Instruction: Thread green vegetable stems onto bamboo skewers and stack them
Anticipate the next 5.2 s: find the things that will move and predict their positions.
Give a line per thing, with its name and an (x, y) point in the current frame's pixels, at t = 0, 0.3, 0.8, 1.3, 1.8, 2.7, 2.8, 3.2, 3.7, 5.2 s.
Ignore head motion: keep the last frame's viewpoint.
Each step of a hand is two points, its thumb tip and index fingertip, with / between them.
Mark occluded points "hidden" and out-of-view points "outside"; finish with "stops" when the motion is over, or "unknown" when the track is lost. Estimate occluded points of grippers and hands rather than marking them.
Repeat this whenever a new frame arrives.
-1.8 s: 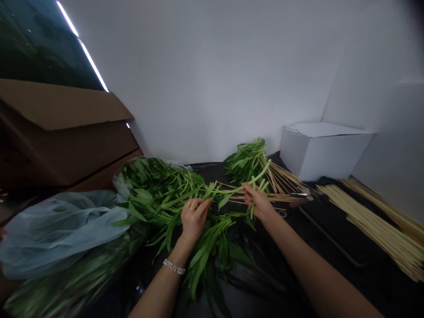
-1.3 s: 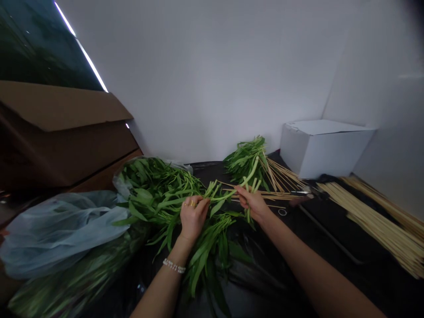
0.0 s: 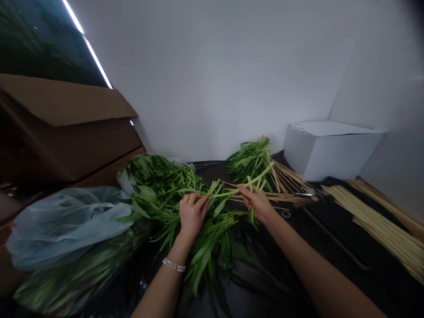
bunch of pale green stem pieces: (254, 197) (253, 197) (257, 194) (253, 197) (253, 196) (255, 195) (255, 195) (263, 190) (255, 194) (260, 193)
leafy water spinach stalk: (213, 197) (214, 199) (208, 189) (203, 201) (200, 203) (210, 197) (209, 197) (184, 199) (203, 205) (180, 205)
left hand: (208, 200)/(209, 195) (208, 201)/(209, 198) (185, 196)/(188, 196) (192, 188)/(189, 189) (201, 185)/(201, 190) (214, 193)/(215, 196) (213, 190)/(215, 193) (188, 175)/(189, 179) (232, 184)/(225, 189) (202, 170)/(204, 173)
right hand: (240, 187)/(237, 186) (237, 188)/(236, 190) (244, 185)/(242, 184) (240, 188)/(237, 186) (240, 188)/(238, 186) (243, 185)/(241, 185) (242, 185)/(240, 185) (254, 179)/(252, 179) (242, 187)/(238, 186) (257, 175)/(257, 184)

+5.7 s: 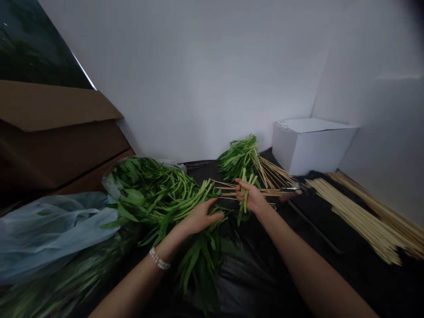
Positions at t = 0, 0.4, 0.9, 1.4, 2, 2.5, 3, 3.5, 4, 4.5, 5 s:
bunch of pale green stem pieces: (246, 190) (243, 193) (241, 192) (246, 191) (249, 191) (245, 191) (238, 191) (236, 193) (233, 192) (235, 193) (237, 192)
leafy water spinach stalk: hidden (185, 202) (200, 187) (209, 196) (208, 181) (207, 180) (200, 190) (200, 196) (199, 197) (198, 192) (196, 191)
left hand: (219, 211)/(218, 198) (191, 201)/(190, 203) (215, 183)/(216, 179) (214, 201)/(212, 185) (178, 187)/(170, 163) (201, 191)/(204, 188) (202, 194)/(204, 191) (204, 197)/(205, 197) (201, 199)/(204, 199) (186, 192)/(189, 192) (193, 190)/(187, 184)
right hand: (237, 181)/(237, 181) (236, 184)/(235, 182) (229, 186)/(228, 184) (236, 179)/(235, 180) (242, 176)/(244, 174) (236, 179)/(237, 177) (223, 187)/(222, 184) (221, 189)/(219, 187) (218, 192)/(217, 190) (224, 187)/(224, 185) (227, 184)/(227, 183)

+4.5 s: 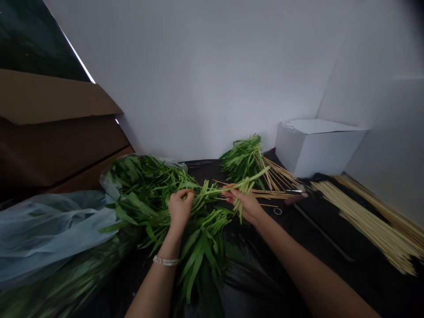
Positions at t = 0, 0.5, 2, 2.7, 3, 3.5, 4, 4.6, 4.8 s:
bunch of pale green stem pieces: (241, 195) (243, 195) (250, 194) (241, 196) (239, 196) (240, 196) (249, 193) (246, 195) (246, 194)
leafy water spinach stalk: (202, 193) (200, 192) (173, 207) (197, 207) (197, 207) (193, 207) (196, 220) (199, 240) (202, 247)
left hand: (189, 193)/(192, 193) (197, 191)/(191, 185) (178, 190)/(182, 190) (219, 203)/(218, 197) (218, 203)/(219, 201) (207, 203)/(208, 210) unknown
right hand: (230, 189)/(230, 187) (233, 186)/(233, 184) (239, 183)/(239, 182) (224, 195)/(224, 194) (223, 197)/(222, 195) (224, 195)/(221, 193) (237, 183)/(236, 183) (236, 186)/(235, 187) (236, 186)/(235, 187)

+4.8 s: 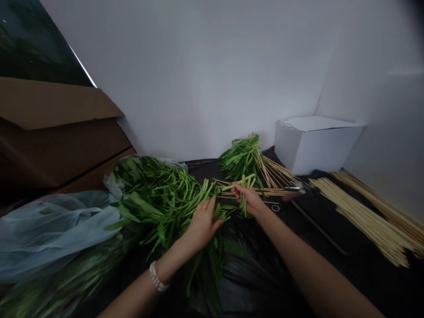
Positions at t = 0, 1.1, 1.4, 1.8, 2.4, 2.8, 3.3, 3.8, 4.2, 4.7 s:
bunch of pale green stem pieces: (244, 192) (243, 193) (243, 193) (241, 194) (256, 185) (250, 188) (245, 190) (242, 190) stops
leafy water spinach stalk: hidden (189, 192) (202, 203) (201, 206) (216, 176) (208, 182) (204, 188) (202, 191) (203, 195) (203, 197)
left hand: (223, 222)/(219, 200) (203, 179)/(203, 177) (220, 193)/(222, 191) (215, 202)/(219, 190) (169, 205)/(172, 189) (193, 184)/(195, 180) (201, 186)/(202, 188) (203, 192)/(205, 194) (202, 198)/(204, 200) (200, 197)/(200, 200)
right hand: (233, 184)/(233, 185) (234, 185)/(234, 185) (230, 187)/(231, 186) (229, 185)/(232, 187) (252, 172)/(253, 175) (242, 175)/(242, 176) (237, 178)/(234, 179) (233, 182)/(228, 182) (232, 182)/(228, 183) (230, 184)/(227, 185)

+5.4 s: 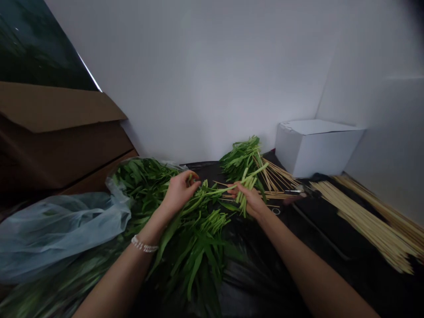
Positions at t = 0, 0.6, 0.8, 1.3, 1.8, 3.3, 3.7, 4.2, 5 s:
leafy water spinach stalk: (195, 200) (202, 199) (197, 196) (166, 187) (192, 200) (162, 231) (189, 240) hidden hidden
leafy water spinach stalk: hidden hidden hidden hidden hidden hidden hidden (186, 203) (200, 190)
left hand: (199, 181)/(197, 180) (211, 196)/(212, 196) (209, 196)/(208, 199) (186, 173)/(189, 177) (213, 190)/(211, 187) (160, 166)/(164, 171) (211, 204)/(213, 193) (189, 207)/(189, 205) (212, 183)/(211, 184)

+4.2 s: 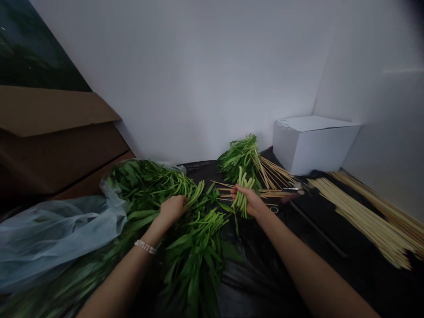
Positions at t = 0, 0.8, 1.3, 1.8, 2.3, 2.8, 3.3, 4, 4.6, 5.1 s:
leafy water spinach stalk: (182, 205) (195, 192) (190, 178) (199, 190) (197, 192) (198, 191) (198, 191) (195, 188) (198, 195) (197, 192)
left hand: (186, 209)/(185, 207) (208, 184)/(207, 185) (197, 174)/(195, 174) (183, 176)/(178, 163) (177, 176)/(181, 174) (204, 198)/(206, 196) (201, 195)/(203, 197) (172, 171)/(168, 166) (207, 195)/(211, 193) (203, 192)/(205, 192)

